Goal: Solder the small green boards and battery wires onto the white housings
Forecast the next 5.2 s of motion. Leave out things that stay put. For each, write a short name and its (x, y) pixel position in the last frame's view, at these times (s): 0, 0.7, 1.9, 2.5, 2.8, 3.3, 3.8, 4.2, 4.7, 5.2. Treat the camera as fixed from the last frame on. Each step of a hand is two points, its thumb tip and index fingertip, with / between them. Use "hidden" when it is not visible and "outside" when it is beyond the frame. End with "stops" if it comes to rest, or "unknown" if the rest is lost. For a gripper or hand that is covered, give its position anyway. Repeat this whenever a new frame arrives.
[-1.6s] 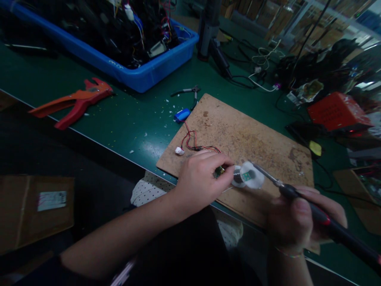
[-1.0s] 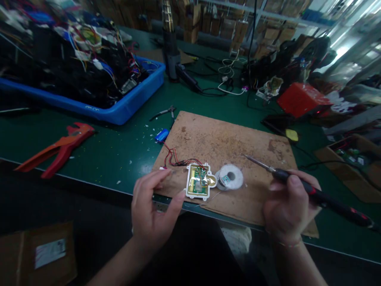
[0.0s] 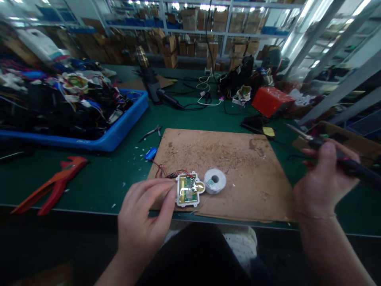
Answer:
black and red soldering iron: (335, 155) (283, 163) (270, 175) (266, 180) (263, 186) (260, 187) (259, 186) (259, 186) (262, 186) (260, 174)
left hand: (171, 190)/(175, 186) (195, 178)/(197, 178) (203, 188)/(206, 188) (206, 192)/(207, 194) stops
right hand: (329, 146)/(331, 142) (282, 164)/(283, 156) (268, 167)/(264, 172) (262, 170)/(263, 182) (256, 177)/(260, 186) (254, 181)/(257, 187) (251, 180)/(255, 188) (251, 181)/(256, 188) (255, 181)/(260, 187) (246, 173)/(255, 163)

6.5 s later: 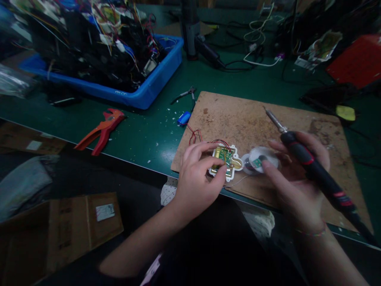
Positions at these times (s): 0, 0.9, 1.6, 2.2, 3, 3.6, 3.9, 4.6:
black and red soldering iron: (310, 164) (309, 165) (310, 165) (311, 166) (311, 167) (311, 166) (311, 166) (366, 175)
left hand: (223, 165)/(226, 165) (220, 159)/(222, 157) (218, 157)/(217, 144) (230, 157)/(231, 150) (243, 158)/(246, 158) (246, 166)/(249, 169) (250, 169)/(253, 170) (249, 170)/(249, 172)
right hand: (260, 167)/(299, 134) (260, 166)/(297, 136) (261, 166)/(295, 136) (260, 167)/(296, 136) (261, 167)/(295, 137) (261, 166)/(294, 136) (260, 166)/(295, 137) outside/(339, 161)

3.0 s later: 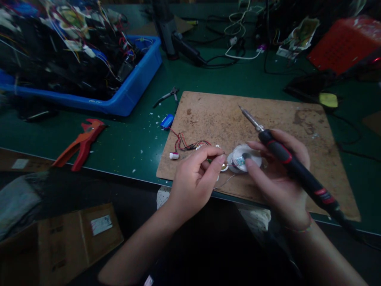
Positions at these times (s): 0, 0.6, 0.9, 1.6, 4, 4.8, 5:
black and red soldering iron: (290, 163) (290, 162) (290, 162) (344, 166) hidden (285, 158) (283, 158)
left hand: (224, 159)/(228, 158) (229, 167)/(232, 170) (233, 169)/(235, 170) (233, 171)/(232, 173) (233, 170)/(233, 174) (190, 156)/(191, 152) (201, 166)/(202, 158)
right hand: (243, 166)/(272, 133) (243, 166)/(271, 133) (243, 165)/(272, 133) (375, 157)/(318, 153) unknown

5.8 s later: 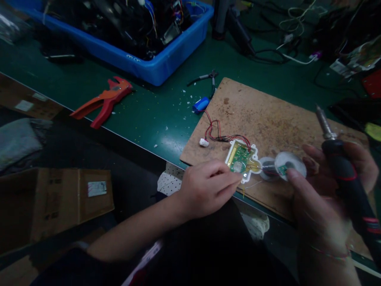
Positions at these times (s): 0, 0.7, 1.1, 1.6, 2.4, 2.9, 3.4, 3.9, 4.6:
black and red soldering iron: (348, 179) (339, 179) (339, 179) (334, 176) (342, 181) (343, 181) (340, 180) stops
left hand: (236, 179)/(241, 178) (231, 184)/(239, 180) (228, 182)/(236, 177) (227, 170)/(231, 167) (235, 169)/(239, 174) (236, 163)/(239, 162) (237, 184)/(246, 181) (241, 198)/(253, 193) (247, 191)/(253, 189)
right hand: (279, 177)/(352, 148) (280, 176)/(347, 149) (284, 177)/(349, 150) (284, 175)/(348, 149) (282, 175)/(349, 151) (282, 173)/(346, 149) (284, 172)/(344, 147) stops

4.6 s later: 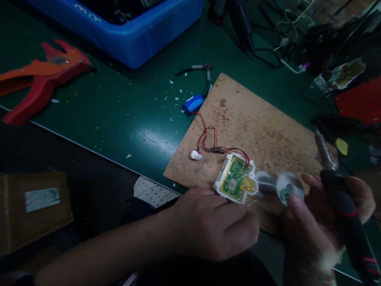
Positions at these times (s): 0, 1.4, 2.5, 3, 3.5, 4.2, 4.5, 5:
black and red soldering iron: (346, 213) (358, 222) (366, 226) outside outside outside outside outside
left hand: (250, 226)/(253, 218) (284, 200)/(282, 200) (284, 201)/(292, 212) (279, 198)/(289, 210) (278, 198)/(287, 207) (274, 200)/(287, 209) stops
right hand: (284, 198)/(350, 180) (289, 202)/(350, 184) (293, 204)/(361, 185) outside unknown

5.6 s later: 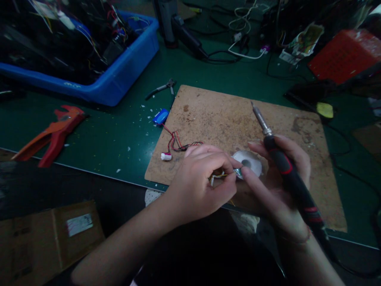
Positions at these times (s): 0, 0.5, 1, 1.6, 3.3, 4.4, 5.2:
black and red soldering iron: (288, 173) (283, 170) (283, 171) (284, 171) (350, 185) (326, 198) (331, 198)
left hand: (231, 177)/(234, 180) (198, 182)/(213, 175) (201, 184)/(213, 177) (228, 173)/(228, 176) (230, 173)/(232, 177) stops
right hand: (242, 176)/(281, 140) (240, 174)/(272, 137) (237, 176)/(271, 138) (239, 175)/(272, 138) outside/(321, 167) (324, 184)/(302, 190) (340, 187)/(308, 191)

